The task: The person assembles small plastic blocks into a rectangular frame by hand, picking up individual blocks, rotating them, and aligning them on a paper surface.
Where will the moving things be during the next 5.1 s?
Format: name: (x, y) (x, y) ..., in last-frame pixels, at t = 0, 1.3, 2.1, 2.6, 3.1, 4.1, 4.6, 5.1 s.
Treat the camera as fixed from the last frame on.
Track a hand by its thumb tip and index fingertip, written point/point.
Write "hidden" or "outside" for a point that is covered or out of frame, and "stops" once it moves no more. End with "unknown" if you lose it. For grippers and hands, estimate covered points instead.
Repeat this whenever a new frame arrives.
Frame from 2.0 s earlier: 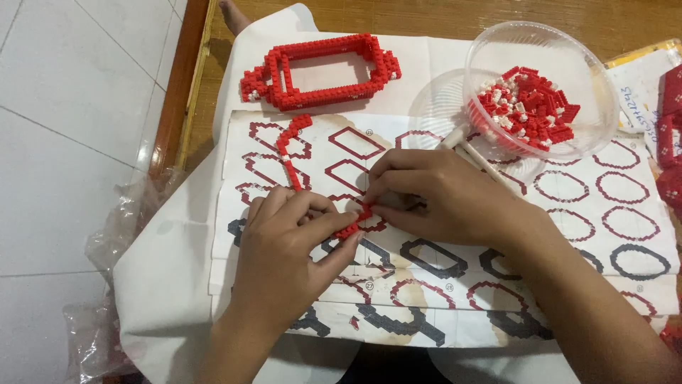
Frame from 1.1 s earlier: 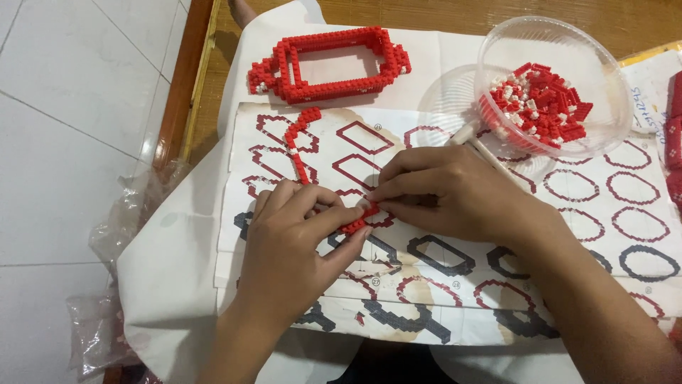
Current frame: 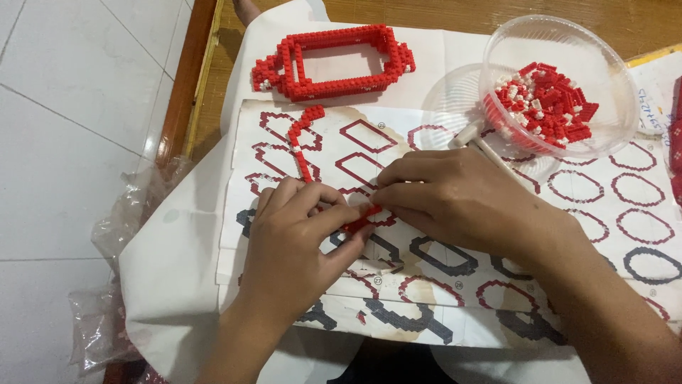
red and white partial block frame: (303, 164) (303, 166) (306, 167) (306, 166) (308, 168) (349, 148) (372, 98) (311, 58)
small red block piece: hidden hidden hidden hidden hidden (422, 229) (400, 175) (392, 142)
left hand: (363, 232)/(360, 217) (368, 228)/(358, 218) (369, 228)/(356, 221) (368, 231)/(362, 221) (367, 230)/(361, 216) (361, 265)/(293, 206) (387, 189)/(383, 174) (357, 136)/(352, 121)
right hand: (402, 208)/(381, 202) (398, 209)/(379, 204) (396, 227)/(383, 214) (426, 214)/(386, 197) (418, 217)/(380, 208) (422, 241)/(436, 221) (405, 195)/(402, 171) (396, 162)/(390, 142)

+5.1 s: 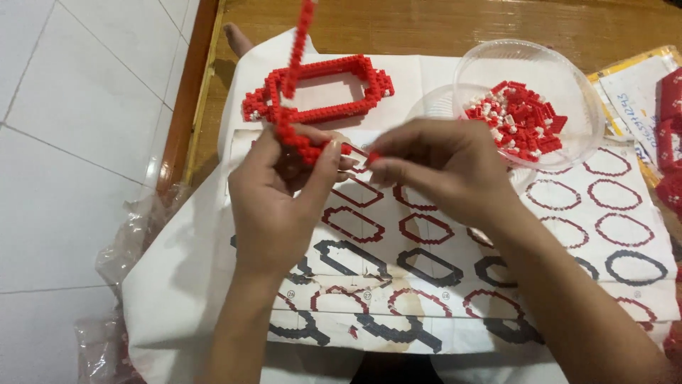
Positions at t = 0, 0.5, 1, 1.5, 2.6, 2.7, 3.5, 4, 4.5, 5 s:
red and white partial block frame: (290, 87) (327, 85) (359, 81) (396, 83) (394, 94) (393, 92) (394, 94) (396, 93) (400, 108) (326, 89)
small red block piece: (373, 158) (383, 157) (379, 158) (370, 173) (369, 176) (369, 177) (370, 177) (370, 176) (368, 164) (367, 152)
left hand: (337, 155)/(331, 141) (342, 153)/(341, 108) (358, 165)/(346, 113) (354, 165)/(357, 147) (353, 169)/(357, 152) (354, 169)/(357, 152) (356, 172)/(358, 151) (358, 171)/(361, 151) (358, 177)/(334, 133) (354, 163)/(354, 154)
right hand: (377, 176)/(371, 157) (396, 172)/(380, 132) (386, 178)/(383, 150) (372, 190)/(375, 168) (377, 187)/(371, 166) (376, 187)/(372, 167) (379, 191)/(371, 169) (380, 181)/(374, 169) (364, 181)/(364, 149) (373, 166)/(369, 144)

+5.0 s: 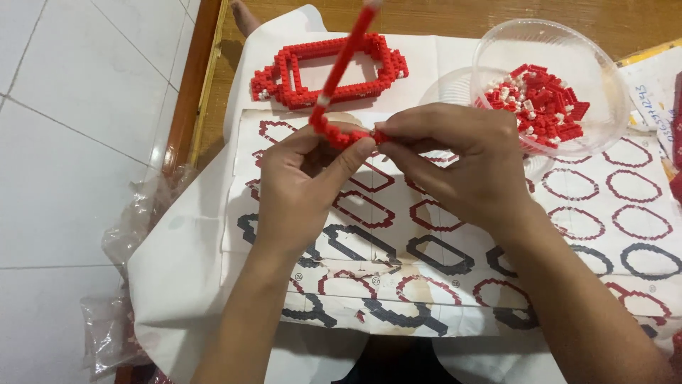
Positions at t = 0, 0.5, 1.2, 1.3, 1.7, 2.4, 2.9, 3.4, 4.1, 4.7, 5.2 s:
red and white partial block frame: (339, 69) (370, 87) (320, 179) (326, 178) (326, 176) (323, 168) (322, 170) (324, 161) (327, 161) (316, 159) (349, 155)
small white plastic mallet: hidden hidden (479, 149) (462, 136) (441, 156) (391, 206) (440, 182) (464, 192) stops
small red block piece: (379, 137) (391, 149) hidden hidden hidden hidden hidden hidden hidden hidden hidden
left hand: (366, 148)/(365, 139) (380, 162)/(371, 144) (359, 247)/(296, 154) (366, 244)/(316, 149) (345, 245)/(355, 234) (365, 233)/(368, 221) (365, 233)/(370, 219) (384, 214)/(380, 202) (373, 220)/(373, 206) (321, 235)/(332, 220) (320, 226)/(346, 210)
right hand: (385, 152)/(382, 129) (387, 171)/(391, 157) (452, 176)/(445, 161) (456, 177)/(449, 156) (463, 183)/(447, 159) (425, 227)/(402, 203) (460, 193)/(457, 180) (543, 106)/(540, 87) (549, 106)/(543, 84) (380, 218)/(369, 211) (389, 216)/(381, 209)

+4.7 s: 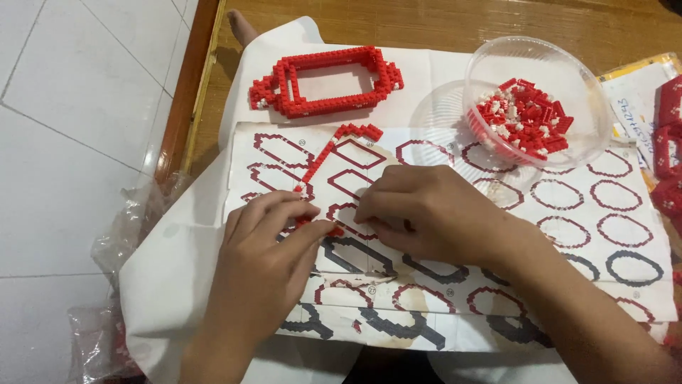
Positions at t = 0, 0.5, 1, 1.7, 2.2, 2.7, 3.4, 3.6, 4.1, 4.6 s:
red and white partial block frame: (314, 169) (346, 165) (384, 162) (388, 157) (387, 158) (384, 160) (389, 158) stops
left hand: (318, 243)/(329, 227) (317, 234)/(342, 218) (347, 215)/(356, 193) (351, 214)/(358, 192) (353, 212)/(359, 198) (354, 220)/(352, 198) (351, 215)/(346, 209) stops
right hand: (375, 226)/(365, 220) (384, 225)/(377, 217) (392, 227)/(381, 214) (385, 223)/(378, 211) (383, 222)/(379, 212) (381, 219)/(379, 215) (544, 89)/(536, 64) (524, 94)/(517, 84) (508, 96)/(502, 85) (507, 99)/(503, 92)

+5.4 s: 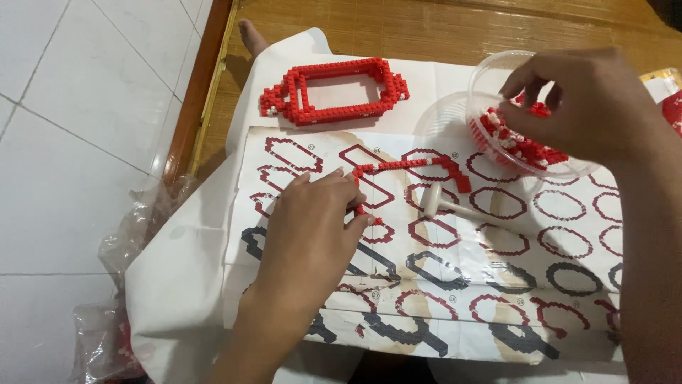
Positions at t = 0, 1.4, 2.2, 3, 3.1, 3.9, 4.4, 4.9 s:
red and white partial block frame: (397, 165) (390, 161) (390, 161) (391, 162) (391, 162) (367, 167) (353, 171) (387, 158)
left hand: (363, 220)/(357, 213) (365, 223)/(357, 213) (365, 224)/(362, 208) (366, 226)/(363, 202) (365, 224)/(362, 205) (363, 218)/(371, 218) (343, 223)/(351, 221) (368, 220)/(362, 202)
right hand: (515, 111)/(517, 94) (395, 222)/(389, 218) (393, 225)/(388, 216) (394, 221)/(389, 216) (393, 217)/(389, 212) (380, 199)/(387, 196) (386, 215)/(379, 204) (412, 220)/(390, 209)

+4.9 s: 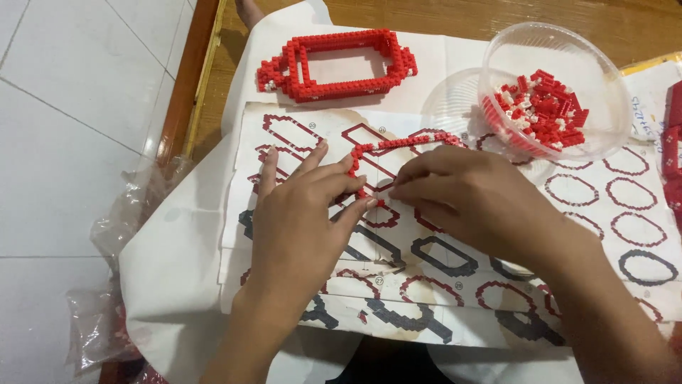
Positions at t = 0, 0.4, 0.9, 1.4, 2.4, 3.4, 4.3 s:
red and white partial block frame: (394, 143) (388, 139) (386, 131) stops
left hand: (372, 208)/(366, 190) (361, 201)/(354, 185) (348, 191)/(346, 172) (350, 190)/(343, 170) (349, 189)/(344, 168) (358, 192)/(362, 187) (358, 194)/(361, 190)
right hand: (419, 209)/(396, 197) (439, 187)/(428, 190) (568, 120)/(552, 103) (534, 91)/(525, 79) (393, 181)/(384, 171) (392, 190)/(382, 181) (389, 183)/(377, 182)

